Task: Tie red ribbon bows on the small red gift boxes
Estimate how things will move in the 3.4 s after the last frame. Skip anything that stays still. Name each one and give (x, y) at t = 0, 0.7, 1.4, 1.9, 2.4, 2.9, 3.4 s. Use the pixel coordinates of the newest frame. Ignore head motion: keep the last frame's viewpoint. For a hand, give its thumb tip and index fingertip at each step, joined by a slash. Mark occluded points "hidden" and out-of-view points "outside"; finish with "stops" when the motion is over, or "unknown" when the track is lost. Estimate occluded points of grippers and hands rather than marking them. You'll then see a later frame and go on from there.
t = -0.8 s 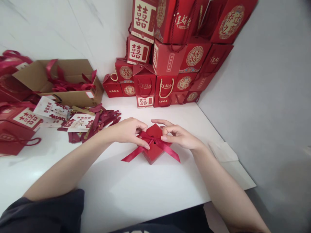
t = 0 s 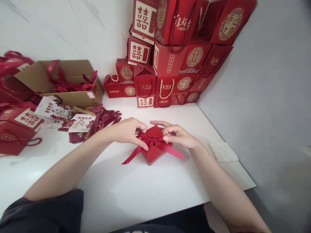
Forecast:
small red gift box with ribbon bow: (153, 146) (154, 147) (155, 147) (154, 136) (153, 139) stops
left hand: (146, 148)/(139, 140) (146, 151)/(139, 142) (149, 142)/(138, 137) (152, 128)/(141, 131) (150, 129)/(136, 129) (153, 136)/(140, 133) (153, 142)/(138, 133)
right hand: (162, 136)/(168, 143) (162, 136)/(172, 141) (165, 136)/(174, 140) (174, 115)/(172, 129) (173, 139)/(179, 146) (179, 146)/(175, 147) (163, 130)/(166, 136)

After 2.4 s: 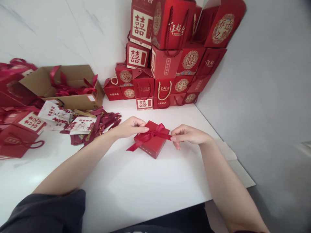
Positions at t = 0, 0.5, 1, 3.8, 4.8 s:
left hand: (149, 129)/(135, 130) (152, 136)/(139, 134) (152, 142)/(138, 134) (2, 111)/outside (142, 89)/(128, 66)
right hand: (171, 139)/(178, 146) (178, 146)/(174, 147) (161, 130)/(164, 136) (158, 128)/(159, 135) (160, 126)/(161, 132)

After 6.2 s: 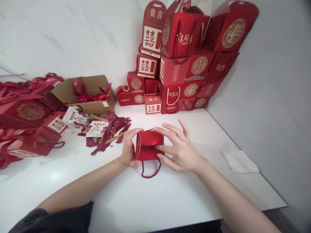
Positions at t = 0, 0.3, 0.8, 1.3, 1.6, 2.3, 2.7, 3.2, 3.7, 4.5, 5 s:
small red gift box with rope handle: (150, 146) (149, 144) (151, 141) (151, 140) (151, 140) (153, 143) (153, 143) (153, 143) (153, 143) (153, 140) (153, 140)
red satin ribbon: hidden hidden hidden (103, 96) (99, 94) (168, 139) (173, 130) (180, 145) (194, 154) (186, 175) (186, 176)
left hand: (140, 163)/(137, 130) (140, 157)/(138, 128) (148, 146)/(147, 126) (111, 100)/(107, 97) (100, 92)/(97, 98) (161, 136)/(163, 129) (167, 151)/(166, 141) (171, 189)/(169, 188) (159, 193)/(161, 196) (154, 137)/(155, 129) (151, 131)/(152, 131)
right hand: (162, 155)/(158, 152) (158, 160)/(158, 155) (157, 149)/(154, 133) (166, 140)/(161, 135) (166, 140)/(160, 137) (170, 138)/(171, 129) (177, 128)/(176, 130) (191, 116)/(190, 115) (214, 107)/(216, 108) (178, 132)/(170, 132) (175, 137)/(166, 135)

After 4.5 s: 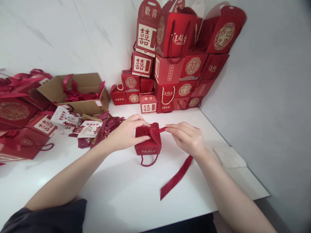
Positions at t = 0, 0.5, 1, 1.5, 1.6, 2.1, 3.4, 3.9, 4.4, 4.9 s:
small red gift box with rope handle: (148, 140) (149, 140) (156, 147) (155, 150) (155, 151) (160, 153) (163, 153) (156, 147) (154, 139) (154, 139)
red satin ribbon: (181, 173) (181, 174) (180, 171) (179, 176) (179, 176) (177, 178) (185, 165) (177, 160) (164, 131) (162, 131)
left hand: (149, 137)/(151, 128) (146, 131)/(147, 131) (150, 139)/(153, 140) (152, 148)/(154, 134) (150, 149)/(154, 136) (152, 137)/(156, 136) unknown
right hand: (173, 132)/(166, 131) (170, 136)/(161, 135) (173, 125)/(163, 124) (162, 139)/(161, 136) (163, 136)/(166, 132) (158, 138)/(166, 139) (186, 129)/(187, 143) (173, 154)/(171, 152) (176, 136)/(180, 141) (187, 140)/(183, 140)

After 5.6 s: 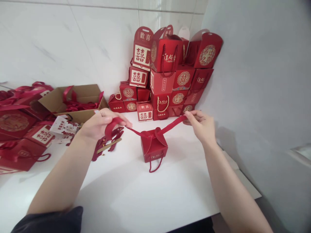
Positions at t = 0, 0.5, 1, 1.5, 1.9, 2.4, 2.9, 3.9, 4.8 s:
red satin ribbon: (156, 133) (154, 114) (156, 119) (154, 121) (157, 124) (163, 109) (169, 109) (159, 131) (166, 134)
left hand: (113, 120)/(120, 125) (156, 113)/(149, 95) (159, 116)/(161, 111) (158, 114)/(159, 116) (160, 124)/(161, 117) (151, 147)/(155, 141) (155, 142)/(159, 142) (158, 144)/(156, 145) (159, 141)/(160, 142)
right hand: (186, 113)/(185, 116) (169, 98)/(173, 91) (158, 112)/(160, 118) (158, 113)/(156, 119) (162, 106)/(165, 116) (173, 87)/(169, 101) (174, 86)/(176, 103) (170, 119)/(169, 123) (176, 127)/(172, 128)

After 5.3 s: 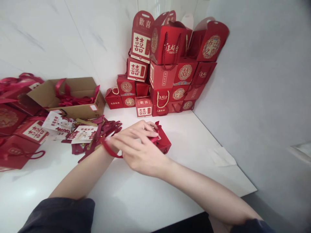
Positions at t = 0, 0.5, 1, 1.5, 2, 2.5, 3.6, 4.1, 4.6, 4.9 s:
red satin ribbon: (134, 146) (142, 148) (149, 139) (150, 139) (159, 137) (158, 138) (160, 137) (161, 137) stops
right hand: (125, 155)/(119, 154) (150, 129)/(147, 131) (159, 134)/(162, 133) (164, 142)/(160, 144) (166, 127)/(162, 127) (160, 134)/(156, 135) (167, 136)/(162, 133) (169, 130)/(166, 129) (179, 140)/(174, 139) (168, 137)/(175, 143)

